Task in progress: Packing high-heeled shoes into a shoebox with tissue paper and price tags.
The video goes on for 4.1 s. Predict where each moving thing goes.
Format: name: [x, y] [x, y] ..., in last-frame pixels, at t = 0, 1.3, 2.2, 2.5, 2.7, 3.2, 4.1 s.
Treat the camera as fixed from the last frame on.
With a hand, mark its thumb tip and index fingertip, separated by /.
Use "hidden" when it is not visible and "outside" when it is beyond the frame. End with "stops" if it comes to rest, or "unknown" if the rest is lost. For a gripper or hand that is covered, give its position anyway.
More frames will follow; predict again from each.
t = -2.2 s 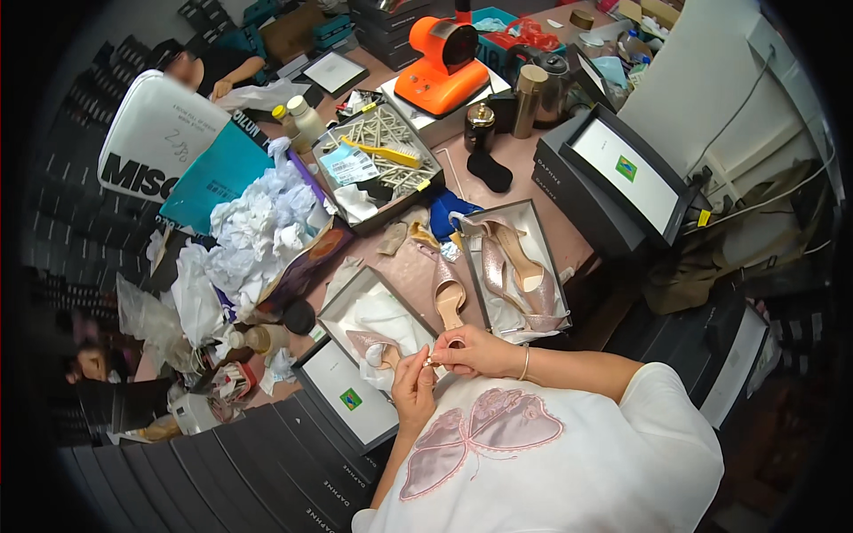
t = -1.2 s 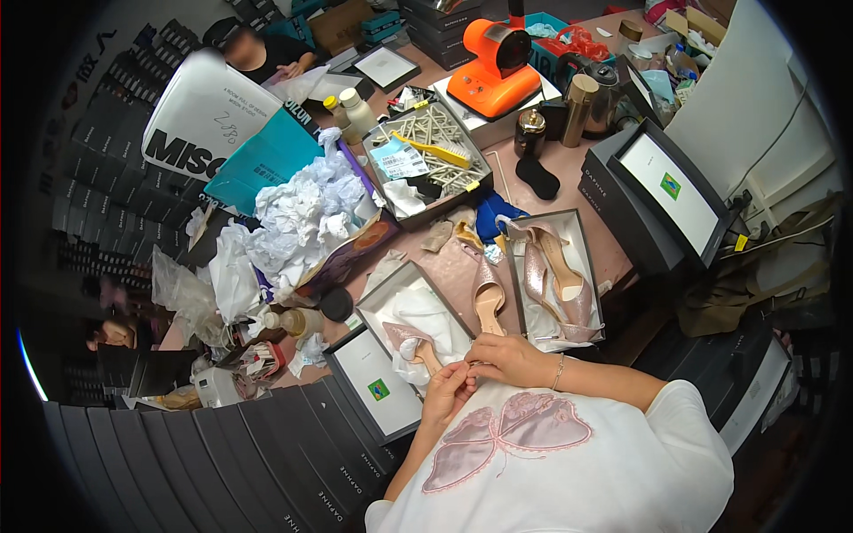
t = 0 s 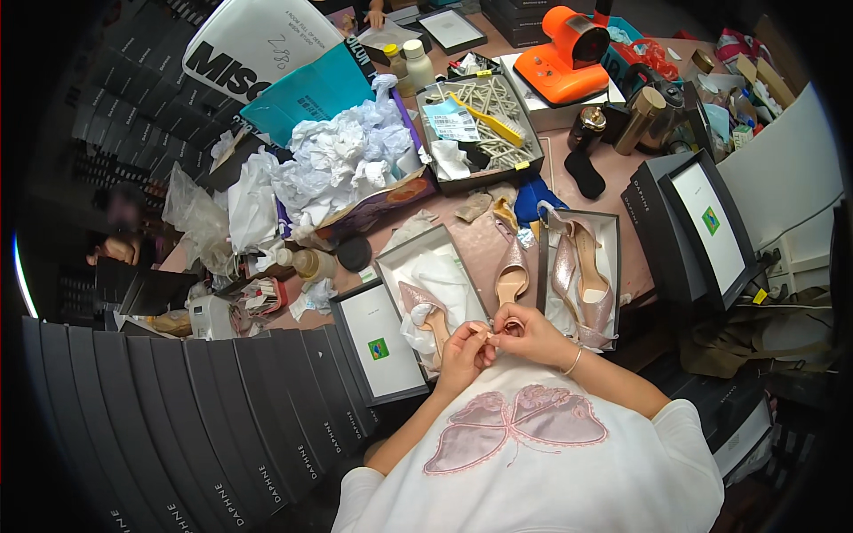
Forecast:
left hand: [484, 333]/[486, 328] [499, 339]/[500, 340] [500, 341]/[497, 330] [502, 345]/[493, 331] [501, 344]/[505, 332] [503, 345]/[500, 330] [486, 336]/[492, 323]
right hand: [490, 336]/[497, 332] [500, 323]/[502, 320] [505, 334]/[501, 328] [508, 344]/[504, 335] [504, 347]/[501, 340] [500, 331]/[498, 329] [504, 320]/[497, 320]

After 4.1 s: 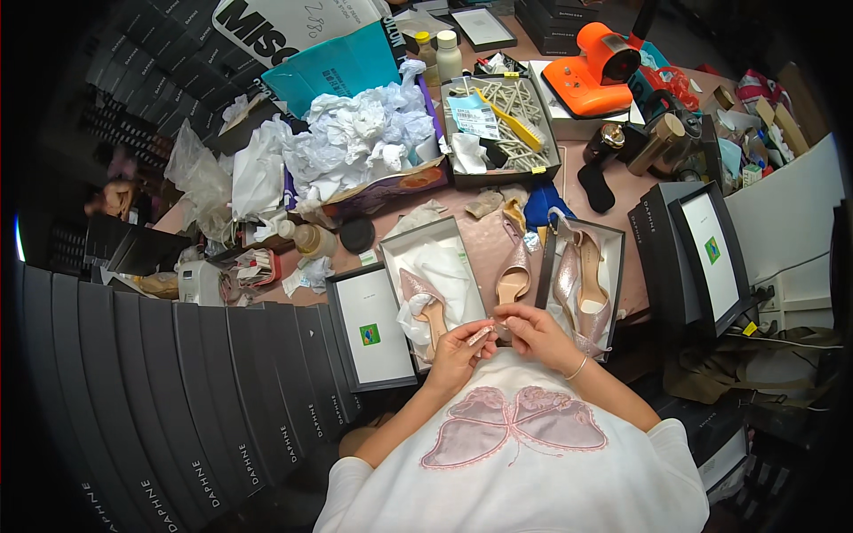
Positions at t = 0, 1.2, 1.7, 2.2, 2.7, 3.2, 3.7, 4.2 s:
thin pink ankle strap: [485, 332] [511, 331] [499, 315] [486, 298] [495, 316] [499, 345] [495, 329] [504, 328]
left hand: [486, 335]/[493, 322] [476, 338]/[480, 335] [470, 323]/[476, 316] [476, 299]/[475, 275] [491, 321]/[489, 297] [492, 349]/[490, 338] [491, 335]/[493, 327] [503, 354]/[504, 341]
right hand: [507, 320]/[499, 320] [519, 324]/[522, 320] [484, 271]/[483, 258] [496, 309]/[483, 290] [508, 318]/[494, 302] [496, 326]/[497, 332] [497, 333]/[496, 326] [511, 331]/[512, 345]

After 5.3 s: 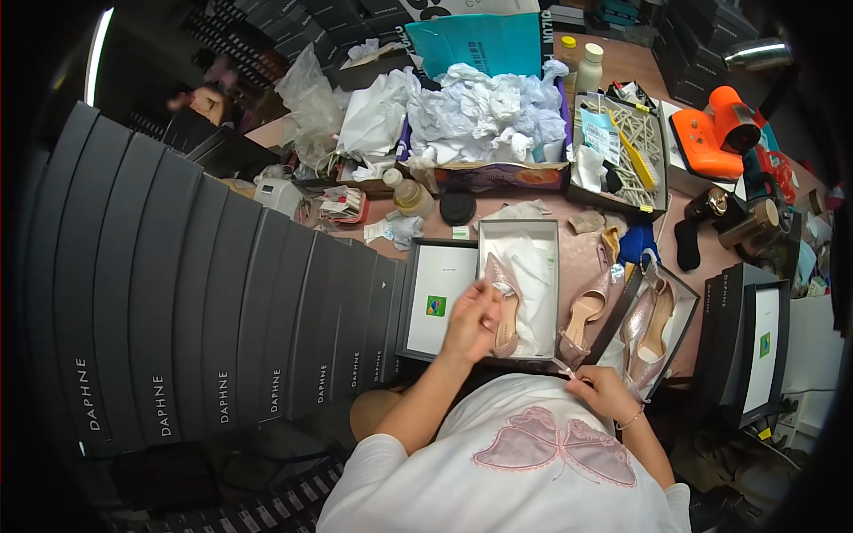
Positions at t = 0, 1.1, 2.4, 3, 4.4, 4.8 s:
thin pink ankle strap: [565, 369] [633, 392] hidden [700, 370] hidden hidden
dark grey DAPHNE shoebox lid: [765, 346] [765, 346] [765, 346] [765, 346] [652, 333] [652, 329]
dark grey shoebox base: [648, 328] [648, 328] [639, 333] [630, 329] [646, 340] [647, 335]
pink glitter high-heeled shoe: [653, 338] [653, 338] [640, 346] [633, 338] hidden hidden
left hand: [487, 290]/[490, 287] [346, 167]/[343, 164] [609, 353]/[607, 351] [595, 352]/[601, 342] [615, 336]/[606, 327] [620, 329]/[609, 325]
right hand: [571, 386]/[576, 384] [649, 374]/[647, 381] [660, 302]/[668, 292] [717, 357]/[730, 354] [661, 372]/[652, 393] [664, 364]/[649, 379]

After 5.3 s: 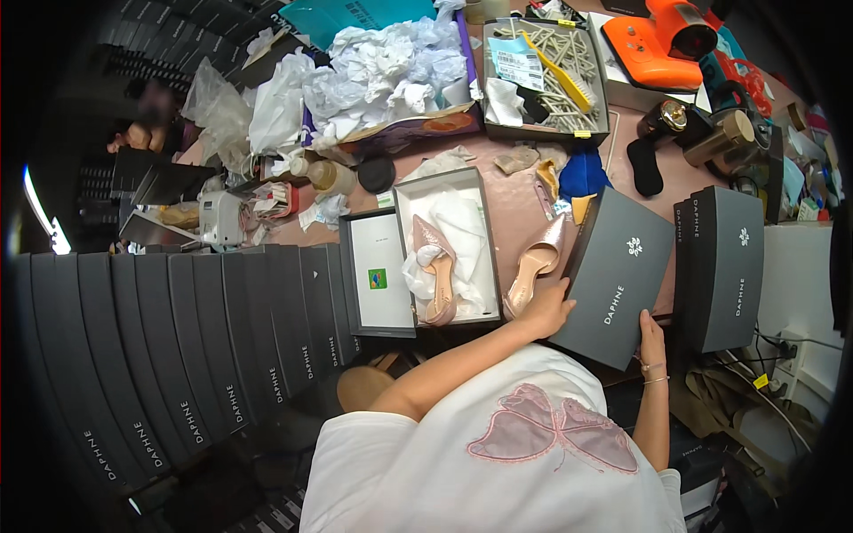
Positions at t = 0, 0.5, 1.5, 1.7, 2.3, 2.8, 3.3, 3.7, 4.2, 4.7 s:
thin pink ankle strap: hidden hidden [618, 375] [624, 373] [602, 353] [537, 320] [529, 314] [533, 319] [513, 304] [499, 302]
dark grey DAPHNE shoebox lid: [614, 277] [617, 279] [631, 270] stops
dark grey shoebox base: [608, 281] [610, 281] [627, 276] [622, 272] stops
left hand: [572, 300]/[564, 275] [574, 318]/[567, 280] [581, 322]/[572, 304] [577, 316]/[570, 302] [585, 350]/[591, 341] [500, 322]/[507, 303] [519, 314]/[531, 308] [511, 311]/[514, 306] [507, 304]/[511, 300] [476, 289]/[479, 286]
right hand: [642, 311]/[632, 319] [621, 342]/[610, 351] [637, 340]/[636, 339] [641, 340]/[629, 339] [628, 358]/[640, 329] [562, 353]/[569, 331] [534, 320]/[538, 318] [557, 341]/[558, 337] [510, 314]/[519, 306] [511, 320]/[520, 319]

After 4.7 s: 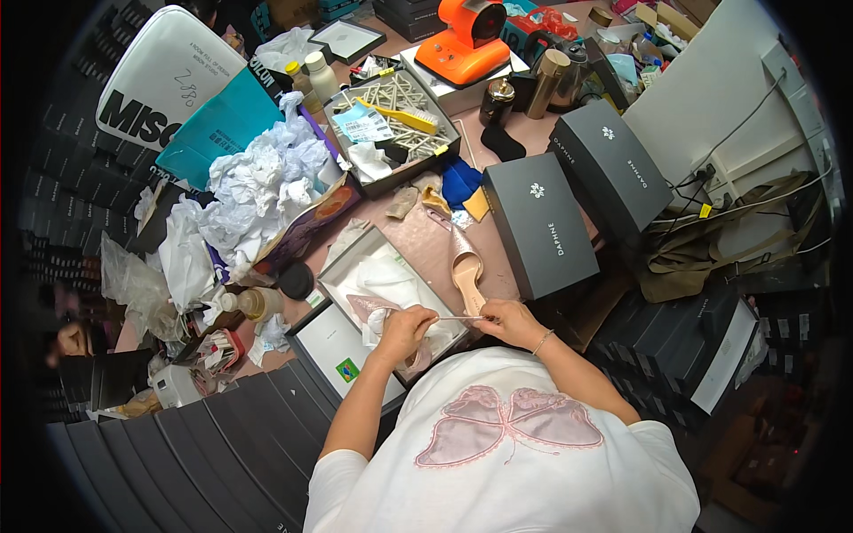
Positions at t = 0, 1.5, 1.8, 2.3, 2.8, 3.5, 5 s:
thin pink ankle strap: [458, 318] [483, 302] [469, 305] [455, 292] [498, 304] [501, 317] [497, 308]
pink glitter high-heeled shoe: [467, 272] [467, 272] [467, 272] [467, 272] [467, 272] [484, 275] [489, 265]
left hand: [434, 321]/[435, 318] [468, 302]/[466, 297] [457, 308]/[453, 301] [425, 289]/[421, 283] [494, 309]/[497, 298] [500, 319]/[497, 313] [490, 311]/[487, 310]
right hand: [478, 324]/[484, 320] [493, 312]/[494, 302] [490, 314]/[490, 308] [494, 308]/[495, 304] [499, 308]/[500, 303] [509, 315]/[510, 311] [504, 314]/[505, 308]

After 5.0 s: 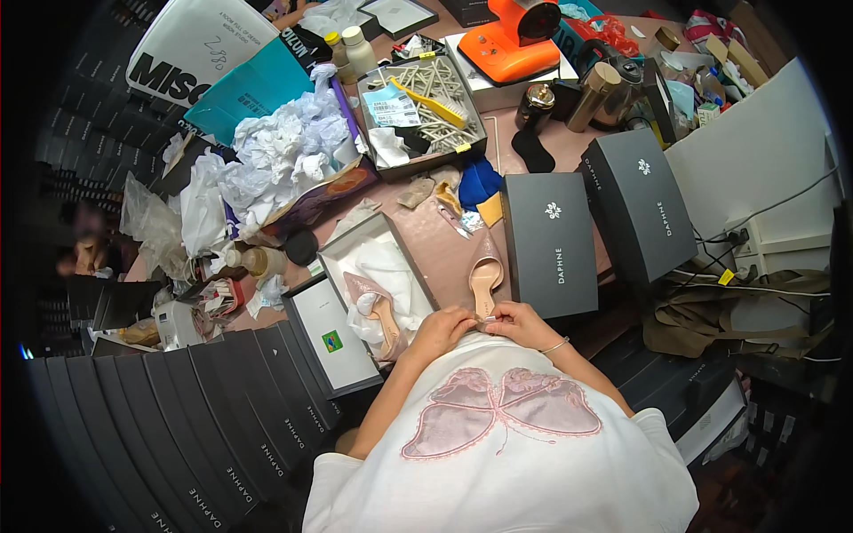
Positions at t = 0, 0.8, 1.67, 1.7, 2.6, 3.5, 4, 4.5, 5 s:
thin pink ankle strap: [481, 321] [492, 313] [486, 321] [486, 319] [493, 320] [487, 292] [515, 319] [501, 327] [500, 317]
pink glitter high-heeled shoe: [485, 276] [485, 274] [473, 274] [473, 273] [480, 278] [464, 297] [479, 306] [471, 294] [463, 292]
left hand: [473, 323]/[471, 321] [494, 311]/[483, 316] [476, 322]/[469, 318] [477, 317]/[470, 313] [485, 325]/[485, 319] [454, 289]/[473, 288] [483, 308]/[489, 300] [461, 283]/[475, 278] [457, 273]/[458, 275]
right hand: [487, 329]/[491, 323] [488, 323]/[487, 323] [486, 333]/[489, 330] [486, 331]/[489, 329] [492, 331]/[491, 321] [481, 309]/[478, 309] [523, 307]/[520, 328] [499, 308]/[508, 331] [504, 302]/[509, 324]

